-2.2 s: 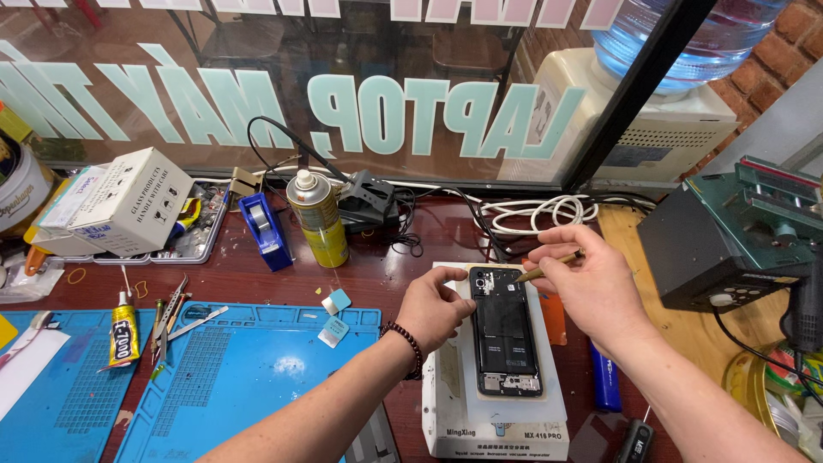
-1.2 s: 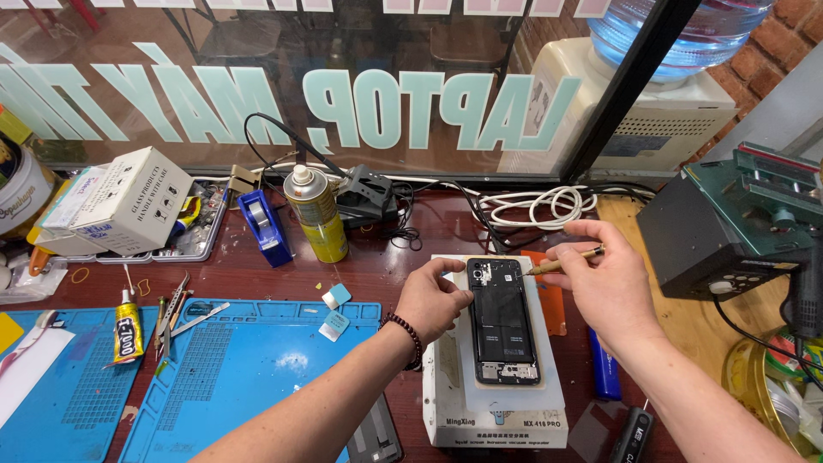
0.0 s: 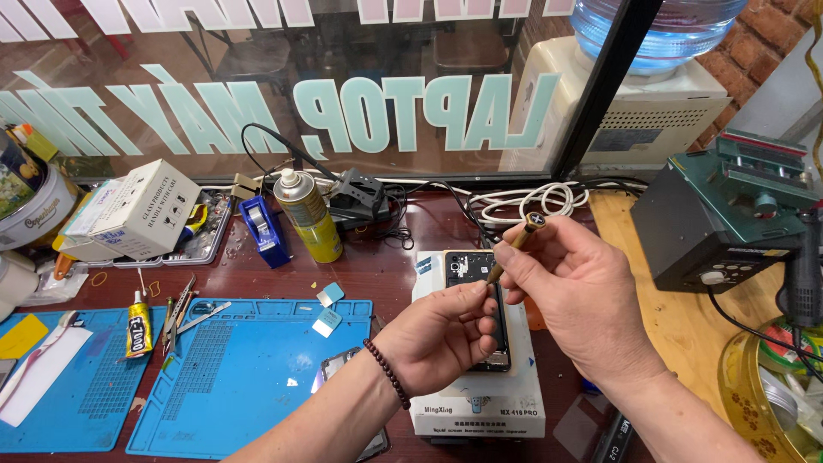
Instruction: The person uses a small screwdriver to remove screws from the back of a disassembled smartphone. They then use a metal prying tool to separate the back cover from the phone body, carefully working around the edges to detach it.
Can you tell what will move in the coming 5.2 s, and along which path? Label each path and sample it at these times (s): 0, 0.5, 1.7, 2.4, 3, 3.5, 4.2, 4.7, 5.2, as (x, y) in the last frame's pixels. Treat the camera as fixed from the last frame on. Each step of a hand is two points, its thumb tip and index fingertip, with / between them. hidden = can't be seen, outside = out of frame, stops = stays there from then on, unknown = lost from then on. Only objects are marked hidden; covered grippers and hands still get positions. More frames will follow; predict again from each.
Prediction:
small brass screwdriver: (511, 252) (560, 247) (487, 225) (474, 233) (471, 229) (472, 229) (466, 220) (472, 222) (490, 220)
black smartphone with exposed internals: (481, 309) (481, 309) (495, 309) (504, 309) (505, 309) (503, 312) (498, 309) (494, 306) (492, 306)
left hand: (478, 283)/(487, 293) (456, 290)/(467, 312) (460, 289)/(449, 277) (469, 290)/(457, 277) (462, 278)/(460, 254) (465, 261)/(464, 251) (466, 254)/(462, 254) (462, 254)/(458, 243) (457, 259)/(449, 248)
right hand: (501, 252)/(502, 246) (553, 242)/(557, 234) (475, 230)/(498, 195) (461, 237)/(472, 226) (458, 234)/(460, 226) (466, 224)/(457, 218) (459, 221)/(450, 214) (466, 220)/(455, 209) (484, 216)/(485, 200)

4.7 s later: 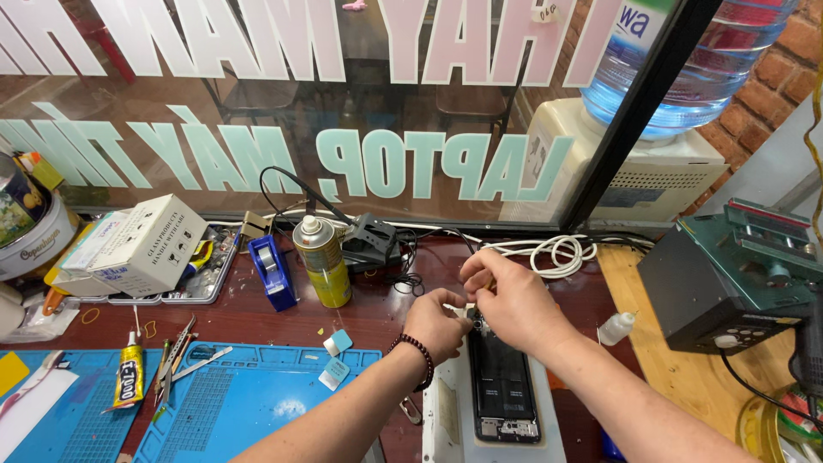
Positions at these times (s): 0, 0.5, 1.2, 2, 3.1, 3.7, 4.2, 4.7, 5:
small brass screwdriver: (486, 291) (505, 289) (478, 294) (510, 296) (538, 311) (549, 356) (533, 373) (525, 364) (516, 363)
black smartphone with exposed internals: (502, 376) (499, 376) (498, 376) (497, 378) (496, 378) (494, 378) (495, 380) (488, 371) (486, 364)
left hand: (471, 321)/(466, 306) (466, 326)/(456, 313) (465, 326)/(459, 315) (466, 328)/(460, 317) (464, 327)/(459, 317) (446, 371)/(449, 364) (476, 384)/(470, 385) (486, 390)/(471, 399) (481, 392)/(459, 374)
right hand: (480, 288)/(468, 275) (499, 285)/(499, 267) (469, 287)/(465, 275) (502, 288)/(506, 275) (536, 296)/(541, 281) (520, 359)/(522, 362) (507, 380)/(525, 376) (502, 374)/(516, 381) (492, 375)/(509, 385)

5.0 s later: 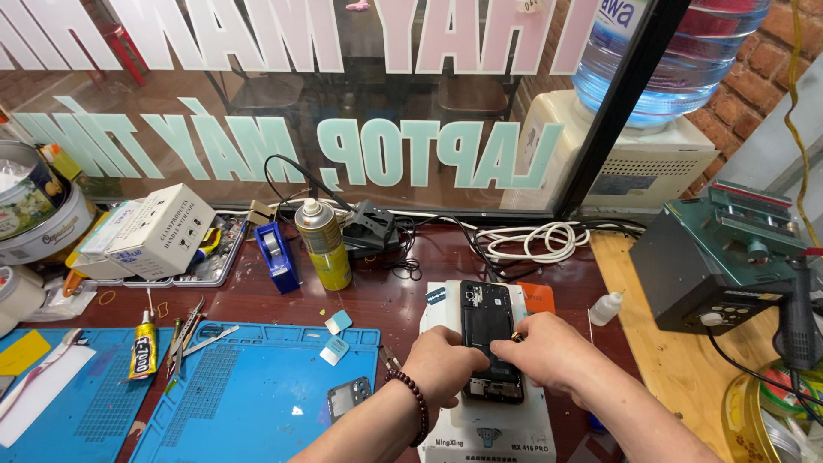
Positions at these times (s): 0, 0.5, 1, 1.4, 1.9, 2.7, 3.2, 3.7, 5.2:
small brass screwdriver: (518, 338) (566, 294) (528, 294) (521, 314) (529, 312) (517, 280) (499, 277) (488, 276) (489, 270)
black smartphone with exposed internals: (490, 341) (495, 326) (468, 372) (487, 363) (483, 353) stops
left hand: (484, 364)/(465, 350) (471, 347)/(477, 340) (459, 326)/(468, 326) (483, 314)/(475, 304) (457, 305)/(453, 290) (468, 322)/(449, 292) (469, 322)/(450, 292) (469, 321)/(450, 291) (464, 302)/(470, 280)
right hand: (496, 350)/(511, 360) (539, 292)/(542, 294) (507, 306)/(502, 304) (496, 326)/(495, 326) (509, 312)/(518, 328) (518, 264)/(517, 257) (501, 263)/(498, 260) (484, 258)/(487, 257) (480, 262)/(465, 254)

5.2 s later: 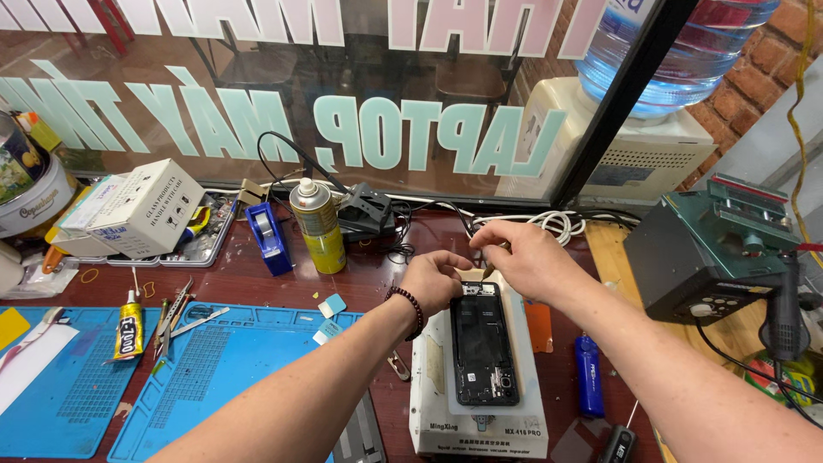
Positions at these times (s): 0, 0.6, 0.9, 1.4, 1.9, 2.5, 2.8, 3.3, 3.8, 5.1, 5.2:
small brass screwdriver: (494, 261) (494, 264) (493, 266) (490, 267) (489, 266) (488, 268) (488, 268) (484, 270) (484, 269) (556, 360) (556, 353)
left hand: (463, 292)/(470, 270) (460, 295)/(460, 275) (461, 295)/(459, 278) (461, 296)/(459, 280) (461, 295)/(459, 281) (462, 297)/(459, 281) (462, 298)/(458, 283) (463, 299)/(460, 283) (461, 297)/(459, 283) (455, 287)/(454, 281) (441, 288)/(452, 283)
right hand: (485, 252)/(470, 244) (492, 254)/(482, 249) (493, 252)/(482, 246) (487, 250)/(485, 245) (481, 258)/(487, 243) (484, 255)/(480, 243) (483, 255)/(486, 247) (481, 252)/(494, 249) (477, 254)/(488, 245) (531, 354)/(529, 345) (548, 350)/(552, 346)

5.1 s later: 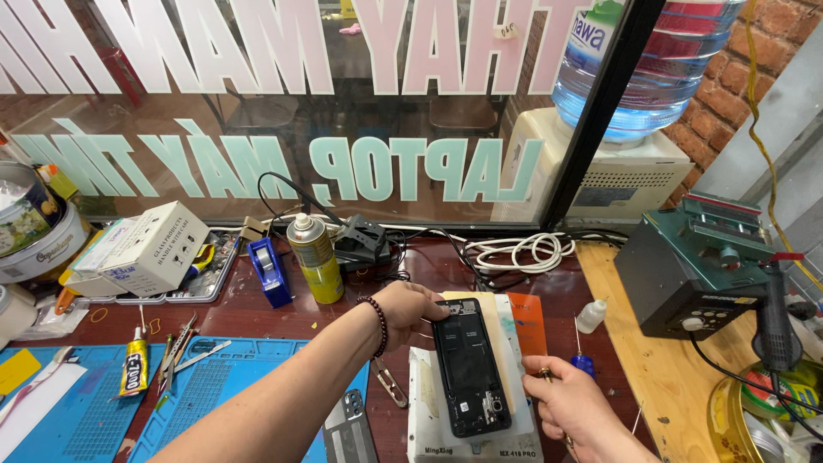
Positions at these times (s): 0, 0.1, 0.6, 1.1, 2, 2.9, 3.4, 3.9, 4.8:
small brass screwdriver: (549, 379) (549, 372) (527, 342) stops
black smartphone with exposed internals: (469, 365) (469, 360) (472, 340) (478, 356) stops
left hand: (445, 311)/(445, 305) (431, 312)/(442, 306) (459, 375)/(446, 340) (453, 390)/(442, 369) (453, 372)/(446, 374) stops
right hand: (524, 375)/(524, 366) (541, 370)/(546, 366) (501, 336)/(502, 333) (503, 349)/(505, 340) stops

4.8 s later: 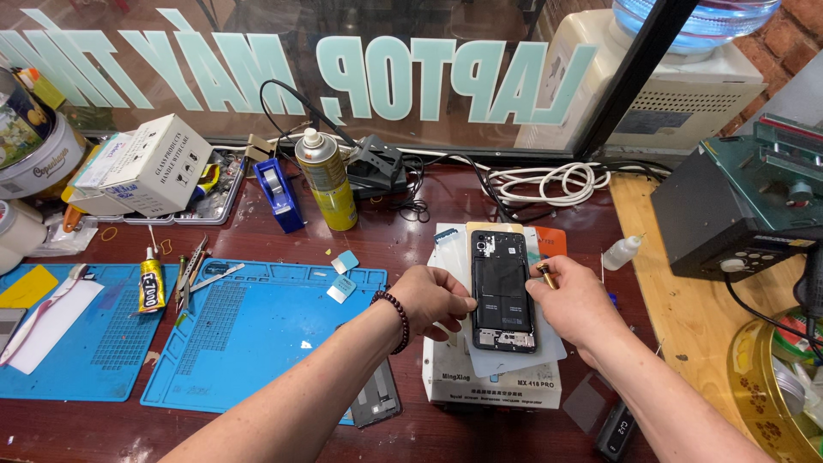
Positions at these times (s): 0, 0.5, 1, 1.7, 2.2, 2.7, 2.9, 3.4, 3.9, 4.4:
small brass screwdriver: (549, 279) (547, 279) (548, 280) (601, 248) (550, 291) (639, 304) (595, 305) (557, 296) (523, 212) (511, 212)
black smartphone with exposed internals: (503, 291) (503, 292) (503, 292) (510, 287) (497, 333) (573, 287) (535, 288) (506, 286) stops
left hand: (476, 305)/(464, 306) (473, 308)/(469, 310) (487, 305)/(479, 310) (482, 292)/(493, 281) (477, 283)/(492, 282) (460, 248)/(452, 244) (465, 232)/(457, 225) (481, 271)/(466, 240) (482, 246)/(476, 229) (482, 249)/(478, 233)
right hand: (528, 284)/(528, 276) (530, 288)/(533, 278) (531, 289)/(533, 279) (569, 243)/(566, 244) (539, 307)/(528, 309) (622, 301)/(623, 305) (574, 303)/(577, 307) (536, 295)/(547, 307) (532, 200)/(535, 193) (515, 201)/(515, 193)

